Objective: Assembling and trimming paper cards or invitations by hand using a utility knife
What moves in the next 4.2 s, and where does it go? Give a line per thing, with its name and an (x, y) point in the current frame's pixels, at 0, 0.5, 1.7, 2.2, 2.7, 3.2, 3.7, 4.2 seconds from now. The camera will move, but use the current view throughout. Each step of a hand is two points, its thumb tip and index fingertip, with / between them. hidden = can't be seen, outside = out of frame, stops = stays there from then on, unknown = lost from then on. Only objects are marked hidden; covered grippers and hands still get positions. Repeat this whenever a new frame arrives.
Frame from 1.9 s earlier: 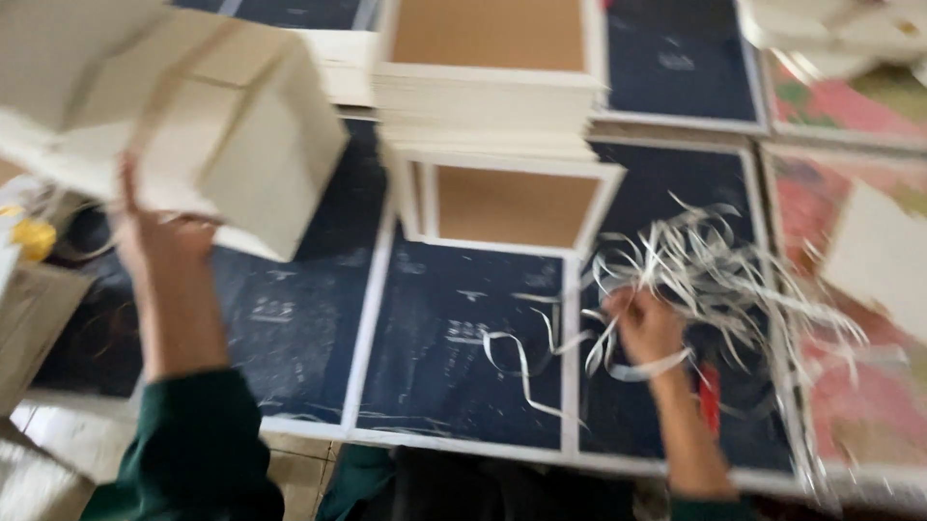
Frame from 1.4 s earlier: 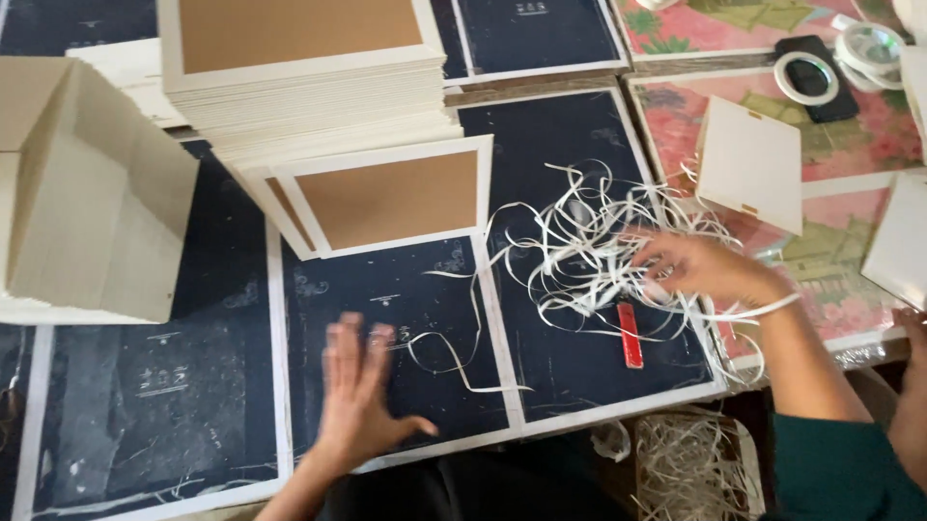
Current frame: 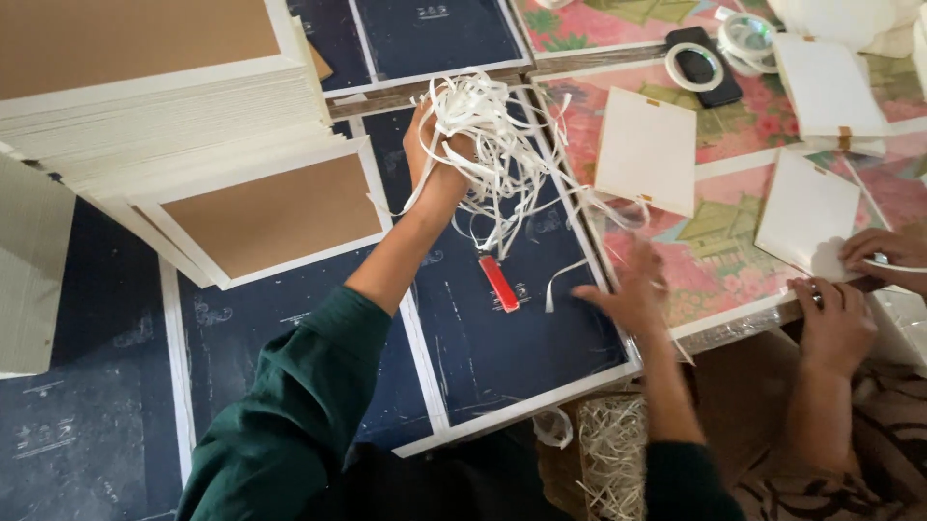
bunch of white paper strips: (485, 145) (604, 208) (660, 426) (626, 435) stops
left hand: (464, 123)/(456, 90) (602, 233)/(604, 212) (514, 330)/(507, 276) (515, 323)/(510, 279) (511, 310)/(509, 269) (505, 320)/(501, 277) (490, 344)/(485, 302) (456, 398)/(455, 356)
right hand: (564, 294)/(637, 229) (560, 259)/(553, 213) (640, 464)/(655, 423) (785, 242)/(788, 240) (801, 260)/(804, 245) (750, 249)/(730, 251) (747, 238)/(743, 242) (502, 339)/(517, 321)

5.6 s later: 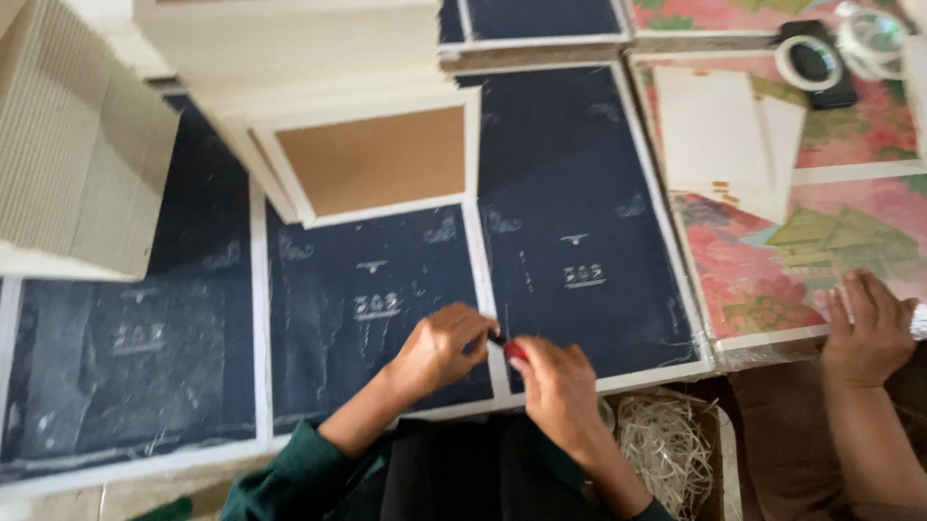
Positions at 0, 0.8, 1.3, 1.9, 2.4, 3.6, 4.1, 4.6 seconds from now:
red utility knife: (513, 350) (557, 357) (631, 316) (446, 182) (624, 182) (652, 337) (644, 266) (643, 143)
cream folded card with patterned band: (768, 152) (768, 152) (768, 152) (768, 152) (768, 152) (598, 334) (619, 170) (619, 170)
cream folded card with patterned band: (710, 133) (710, 133) (710, 133) (710, 133) (710, 133) (551, 238) (649, 88) (650, 80)
brown board with white border: (374, 159) (374, 159) (374, 159) (349, 162) (348, 157) (348, 157) (348, 157) (299, 182)
left hand: (473, 328)/(487, 324) (513, 325)/(513, 319) (310, 220)/(265, 205) (308, 198)/(247, 172) (237, 211)/(251, 212) (475, 320)/(462, 280) (319, 188)/(236, 170) (219, 212)/(209, 214)
right hand: (520, 359)/(515, 349) (554, 365)/(552, 349) (619, 313)/(629, 319) (436, 185)/(450, 165) (619, 163)/(629, 153) (623, 334)/(632, 331) (618, 253)/(627, 253) (621, 149)/(670, 114)

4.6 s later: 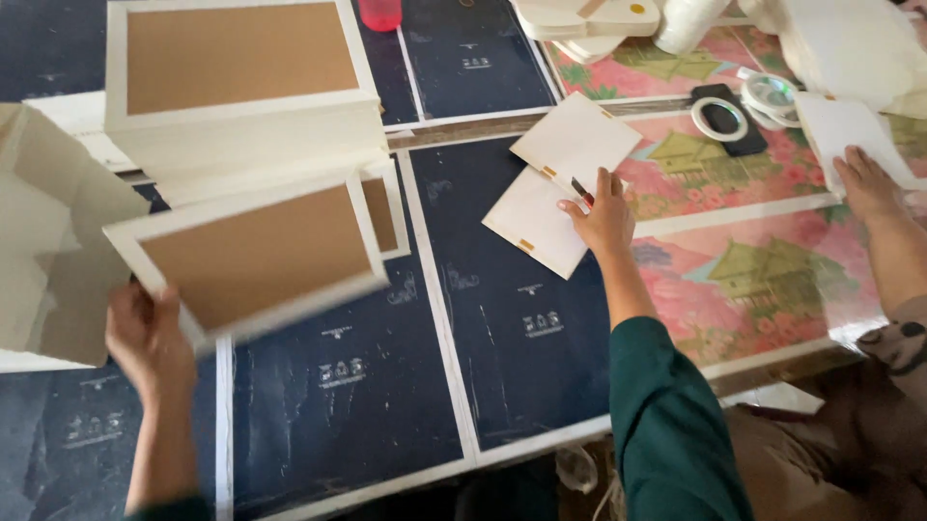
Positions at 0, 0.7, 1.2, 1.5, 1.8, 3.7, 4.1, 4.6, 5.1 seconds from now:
red utility knife: (585, 195) (610, 392) (506, 410) (477, 407) (474, 406) hidden (552, 260) (530, 440) (423, 453)
cream folded card with patterned band: (539, 224) (539, 224) (539, 224) (539, 224) (539, 224) (539, 224) (557, 204) (354, 323) (136, 404)
cream folded card with patterned band: (577, 143) (543, 197) (450, 423) (467, 450) (461, 457) (175, 414) (355, 390) (378, 418) (378, 379)
brown board with white border: (253, 258) (371, 407) stops
thin white tape backing strip: hidden hidden hidden hidden (419, 379) (541, 314) stops
left hand: (175, 292)/(166, 294) (307, 356)/(358, 317) (423, 429)/(424, 383) (427, 472)/(434, 421) (420, 450)/(411, 410) (59, 483)/(19, 420) (291, 416)/(277, 386) (342, 387)/(305, 403) (69, 507)/outside
right hand: (562, 203)/(601, 170) (613, 347)/(609, 331) (496, 426)/(498, 383) (479, 417)/(470, 372) (472, 421)/(464, 378) (622, 289)/(656, 274) (571, 272)/(568, 263) (534, 413)/(518, 417) (400, 463)/(401, 418)

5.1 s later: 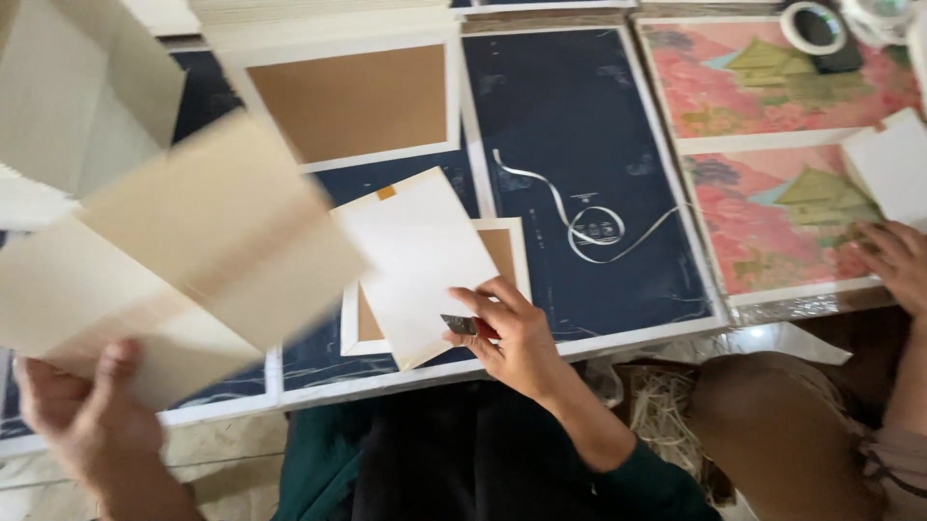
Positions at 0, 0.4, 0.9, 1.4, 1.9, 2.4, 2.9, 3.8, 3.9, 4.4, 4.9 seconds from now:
red utility knife: (471, 327) (508, 391) (701, 306) (640, 322) (546, 327) (598, 307) (571, 302) (568, 323) (567, 326) (557, 327) (561, 334)
cream folded card with patterned band: (181, 268) (125, 329) (139, 327) stops
cream folded card with patterned band: (420, 265) (452, 299) (551, 296) (468, 295) (395, 339) (470, 316) (472, 280) (468, 308) (466, 310) (444, 313) (453, 312)
left hand: (127, 342)/(54, 311) (91, 356)/outside (418, 341)/(411, 289) (347, 337)/(346, 285) (309, 360)/(272, 333) (332, 323)/(326, 303) (351, 317)/(320, 277) (358, 353)/(352, 320) stops
right hand: (447, 336)/(450, 291) (523, 377)/(502, 360) (664, 295)/(678, 325) (606, 319)/(607, 329) (567, 315)/(560, 308) (561, 298)/(565, 299) (537, 288)/(550, 290) (541, 327)/(547, 324) (539, 330)/(546, 327) (527, 329)/(540, 326) (530, 332)/(547, 331)

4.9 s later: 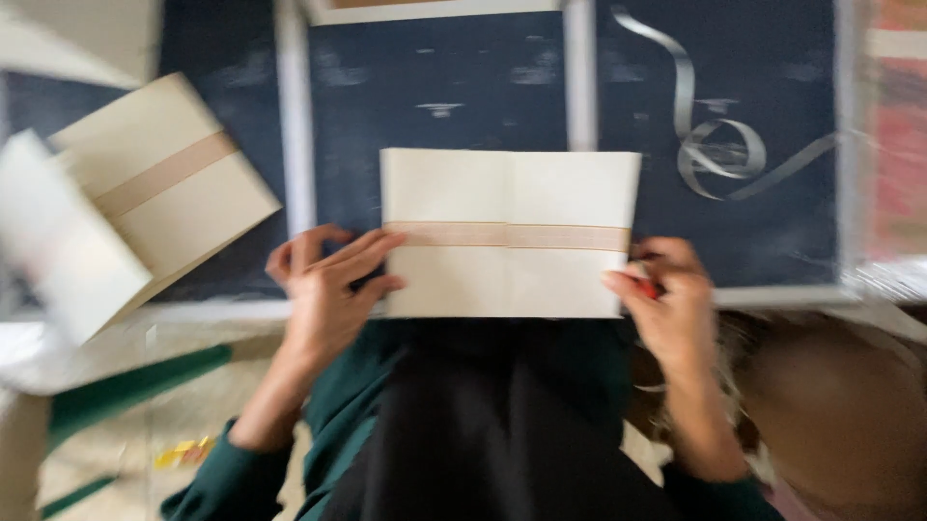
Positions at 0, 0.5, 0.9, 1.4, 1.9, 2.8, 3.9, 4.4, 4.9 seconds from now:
red utility knife: (645, 285) (647, 281) (644, 280) (657, 138) outside (697, 214) (515, 251) hidden hidden
cream folded card with patterned band: (130, 203) (130, 203) (130, 203) (130, 203) (130, 203) (131, 175) (370, 172) outside (360, 127)
brown board with white border: outside outside outside outside outside (514, 234) (455, 387) stops
thin white tape backing strip: hidden hidden hidden hidden hidden hidden (396, 221) (590, 188) (739, 162)
left hand: (399, 275)/(395, 233) (400, 277)/(397, 236) (399, 295)/(403, 221) (404, 290)/(418, 202) (23, 267)/outside (96, 317)/(85, 284) (266, 246)/(184, 172) outside (221, 201)/(170, 175)
right hand: (606, 276)/(626, 277) (608, 276)/(619, 272) (609, 279)/(622, 272) (606, 144)/(657, 160) outside (647, 221)/(659, 215) (527, 264)/(491, 227) unknown

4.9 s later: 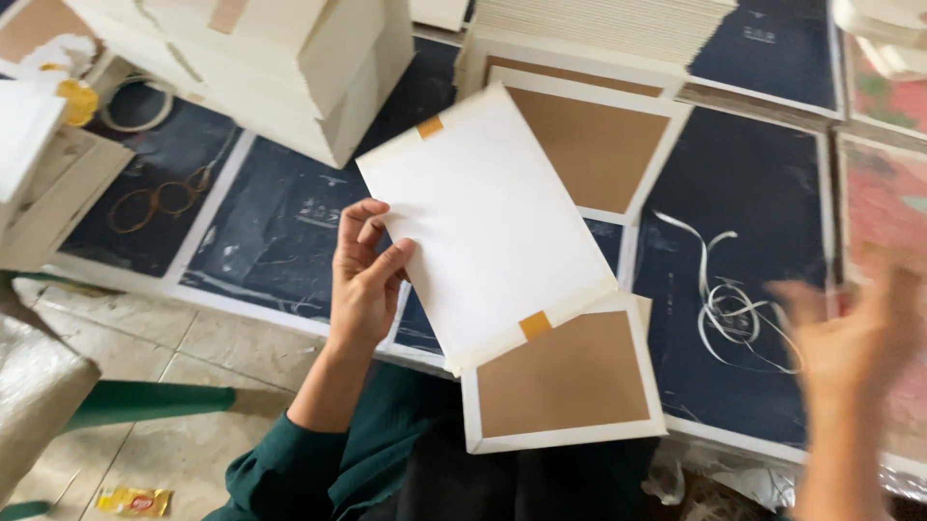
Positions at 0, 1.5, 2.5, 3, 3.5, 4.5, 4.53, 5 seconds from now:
red utility knife: hidden hidden (687, 382) (686, 379) (673, 376) (649, 370) (662, 367) (847, 337)
cream folded card with patterned band: (485, 224) (683, 326) (574, 325) (574, 327) (554, 323) stops
left hand: (407, 239)/(383, 217) (535, 291)/(557, 278) (474, 341)/(487, 303) (476, 340)/(489, 303) (474, 343)/(484, 303) (470, 356)/(511, 272) stops
right hand: (780, 296)/(877, 251) (840, 405)/(836, 430) (656, 372)/(663, 380) (653, 372)/(662, 375) (631, 367)/(644, 368) (642, 364)/(666, 384) (654, 354)/(682, 381) (842, 329)/(890, 329)

